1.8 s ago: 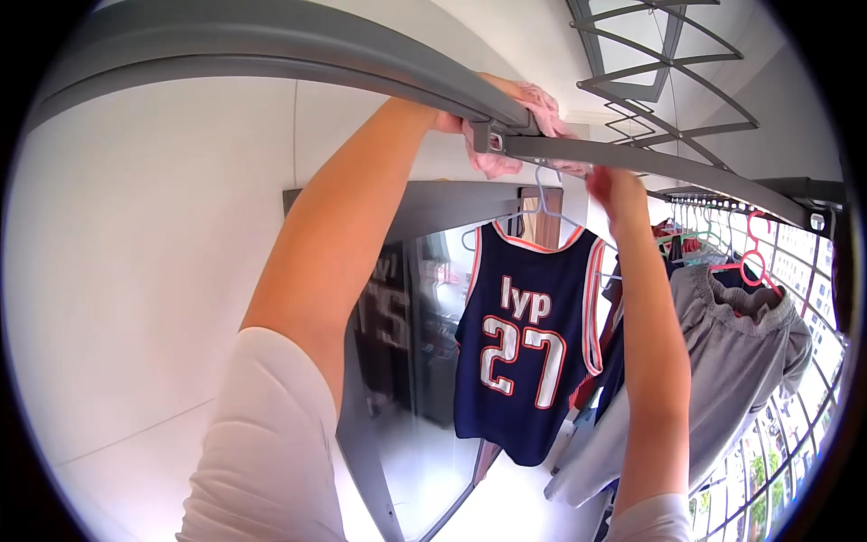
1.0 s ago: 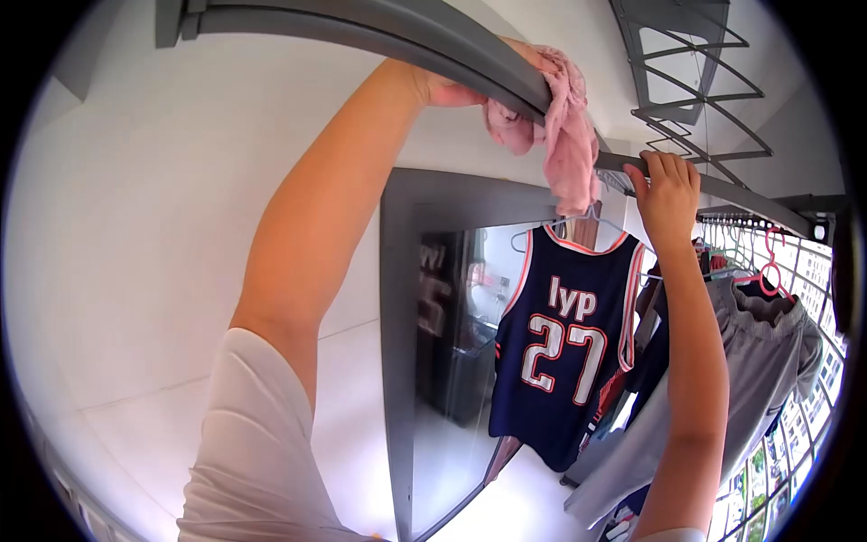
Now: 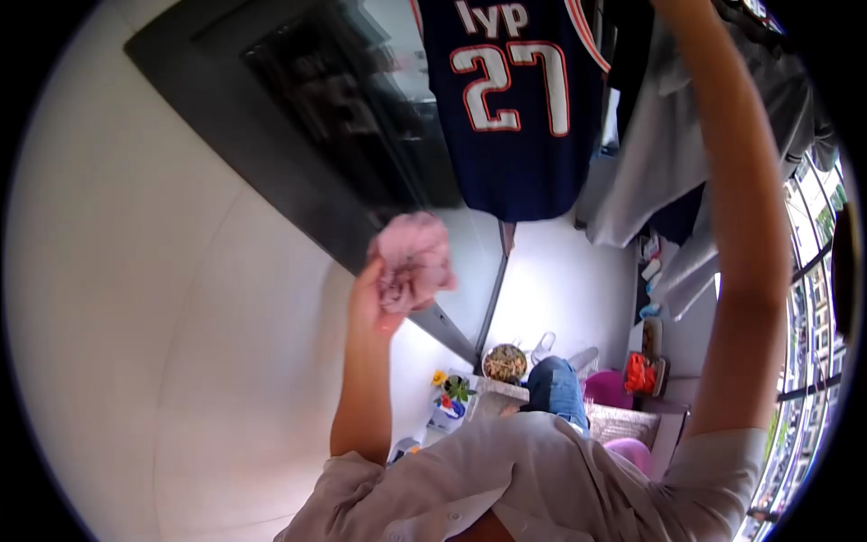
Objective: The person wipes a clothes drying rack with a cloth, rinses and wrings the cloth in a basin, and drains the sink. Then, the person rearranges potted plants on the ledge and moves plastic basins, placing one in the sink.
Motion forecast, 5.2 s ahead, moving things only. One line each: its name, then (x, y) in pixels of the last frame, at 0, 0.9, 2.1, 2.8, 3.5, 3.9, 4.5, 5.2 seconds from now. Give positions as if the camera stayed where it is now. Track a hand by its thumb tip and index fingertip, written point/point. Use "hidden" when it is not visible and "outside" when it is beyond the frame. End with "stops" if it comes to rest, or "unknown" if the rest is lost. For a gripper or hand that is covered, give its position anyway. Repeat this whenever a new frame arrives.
pink cloth: (412, 260) (537, 342) (574, 390) (579, 363) (601, 419) (611, 415) (652, 412) (646, 410)
left hand: (373, 263)/(395, 243) (518, 319)/(525, 313) (423, 301)/(419, 299) (486, 343)/(484, 325) (407, 298)/(423, 265) (401, 299)/(416, 269) (392, 293)/(414, 263) (385, 298)/(394, 265)

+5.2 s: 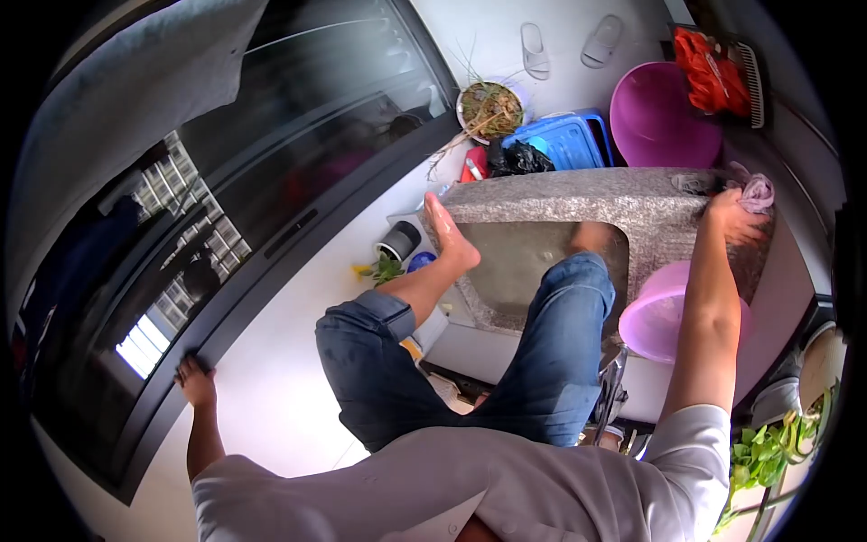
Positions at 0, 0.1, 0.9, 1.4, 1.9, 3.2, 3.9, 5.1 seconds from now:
pink cloth: (752, 191) (754, 192) (754, 191) (757, 193) (762, 196) (634, 35) (556, 171) (494, 263)
left hand: (211, 373)/(186, 355) (212, 373)/(186, 355) (212, 374)/(189, 355) (212, 373)/(187, 353) (202, 366)/(208, 365) (650, 29)/(622, 35) (580, 193)/(578, 191) (690, 311)/(692, 308)
right hand: (740, 186)/(767, 218) (742, 186)/(768, 220) (739, 187)/(770, 217) (741, 193)/(774, 222) (745, 196)/(777, 224) (622, 34)/(633, 48) (535, 159)/(542, 166) (480, 273)/(483, 274)

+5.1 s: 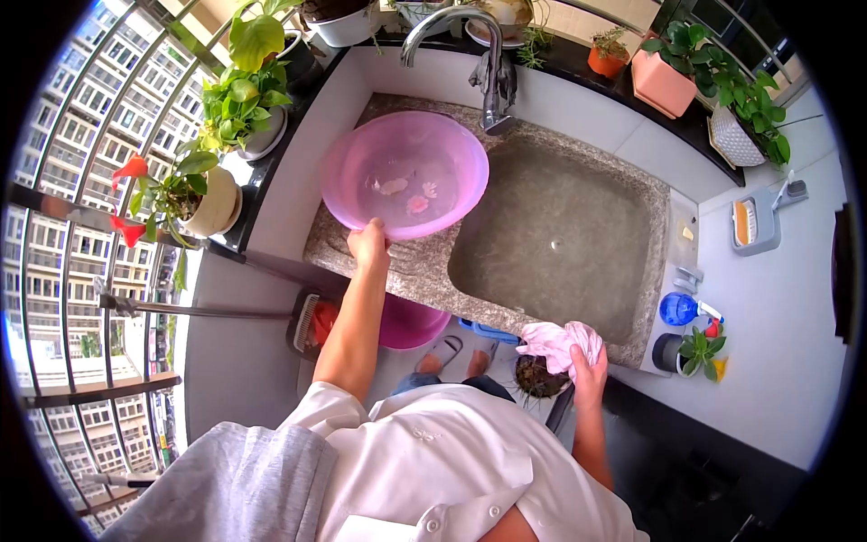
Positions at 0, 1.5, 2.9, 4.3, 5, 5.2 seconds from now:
pink cloth: (559, 344) (461, 277) (461, 287) (596, 320) (623, 332) (629, 348)
light purple plastic basin with flower print: (405, 175) (395, 216) (442, 168) (584, 233) (623, 224) (623, 237)
left hand: (379, 219)/(377, 221) (354, 213)/(350, 218) (524, 233)/(509, 219) (377, 414)/(378, 415) (372, 398)/(372, 398) (369, 404)/(370, 405)
right hand: (575, 347)/(583, 333) (492, 230)/(472, 244) (476, 247)/(457, 249) (620, 300)/(605, 295) (659, 300)/(665, 290) (662, 303)/(685, 292)

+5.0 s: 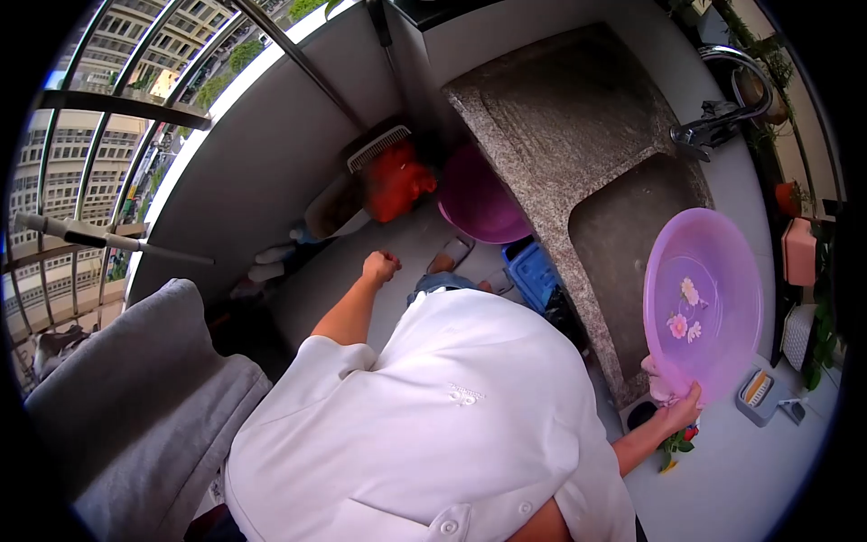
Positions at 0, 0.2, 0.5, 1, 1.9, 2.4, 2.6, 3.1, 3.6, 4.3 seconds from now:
pink cloth: (658, 381) (669, 400) (730, 429) (735, 424) (633, 273) (602, 261) (604, 200) (579, 199) (582, 145) (582, 145)
light purple plastic basin with flower print: (703, 304) (703, 314) (723, 344) (730, 350) (612, 173) (564, 111) (568, 117) (573, 120) (582, 115) (582, 115)
left hand: (398, 265)/(397, 265) (388, 269)/(388, 270) (382, 251)/(386, 253) (393, 242)/(392, 246) (545, 163)/(541, 166) (513, 129)/(511, 127) (522, 132)/(517, 132) (529, 141)/(522, 140) (501, 128)/(496, 137) (532, 152)/(499, 153)
right hand: (699, 382)/(702, 379) (710, 388)/(722, 395) (723, 410)/(739, 420) (726, 409)/(737, 413) (663, 274)/(671, 265) (647, 284)/(647, 270) (656, 247)/(663, 226) (618, 239)/(615, 228) (649, 268)/(647, 266) (639, 265)/(636, 266)

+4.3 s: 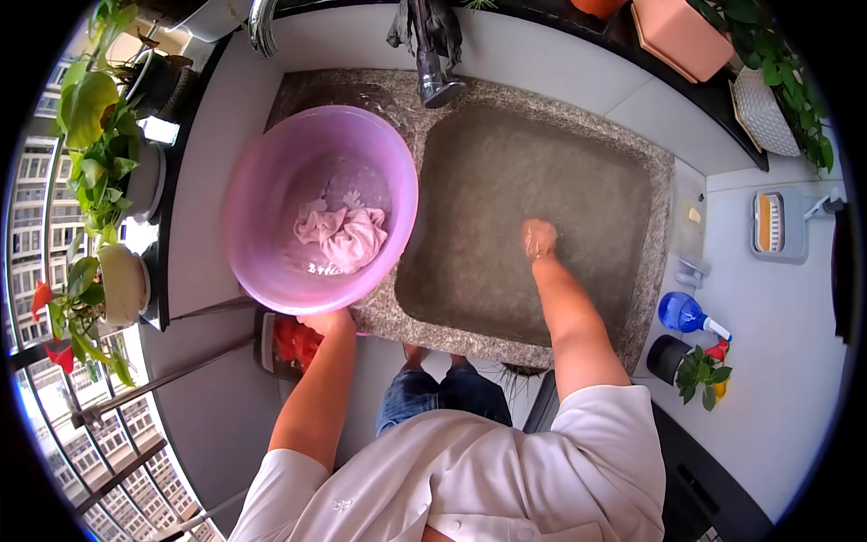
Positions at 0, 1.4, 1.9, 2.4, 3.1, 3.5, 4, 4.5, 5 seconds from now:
small metal drain plug: hidden (582, 248) (600, 310) (403, 231) (363, 307) (364, 299) stops
dark gray pot with red and yellow flowers: (685, 366) (685, 366) (685, 366) (685, 366) (685, 366) (685, 366) (685, 359) (670, 392) (631, 144)
left hand: (322, 282)/(308, 304) (320, 286)/(307, 313) (319, 289)/(309, 313) (315, 292)/(307, 314) (324, 283)/(315, 295) (320, 287)/(317, 303) (304, 292)/(308, 309) stops
right hand: (532, 233)/(532, 234) (595, 254)/(594, 244) (610, 314)/(611, 306) (410, 238)/(401, 230) (372, 320)/(369, 310) (610, 355)/(612, 371) (674, 349)/(697, 378) (659, 389)/(682, 399) (599, 179)/(657, 131)

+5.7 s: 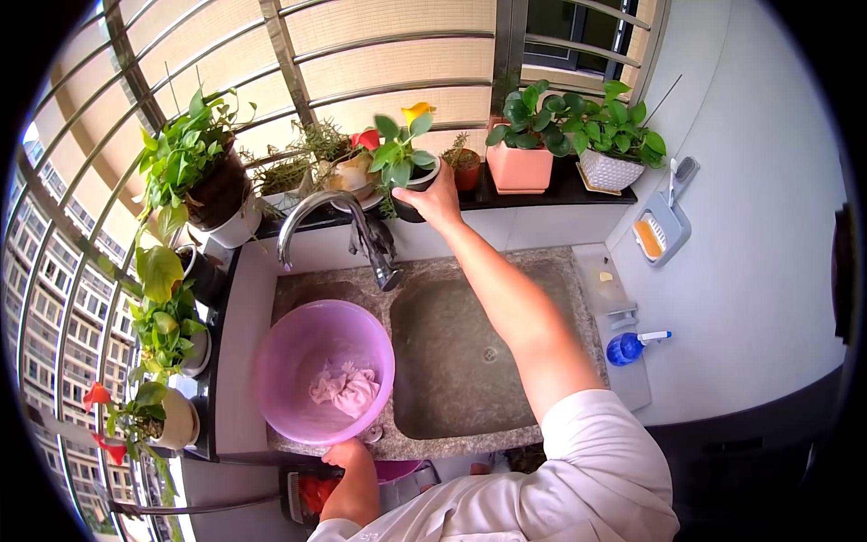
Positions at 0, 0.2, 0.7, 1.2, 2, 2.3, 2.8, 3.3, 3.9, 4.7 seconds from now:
right hand: (398, 192)/(427, 157) (400, 189)/(432, 157) (496, 170)/(560, 168) (499, 160)/(562, 155) (515, 180)/(564, 153) (526, 188)/(552, 141) (530, 184)/(566, 157) (512, 179)/(573, 159) (512, 171)/(577, 166) (527, 188)/(579, 155)

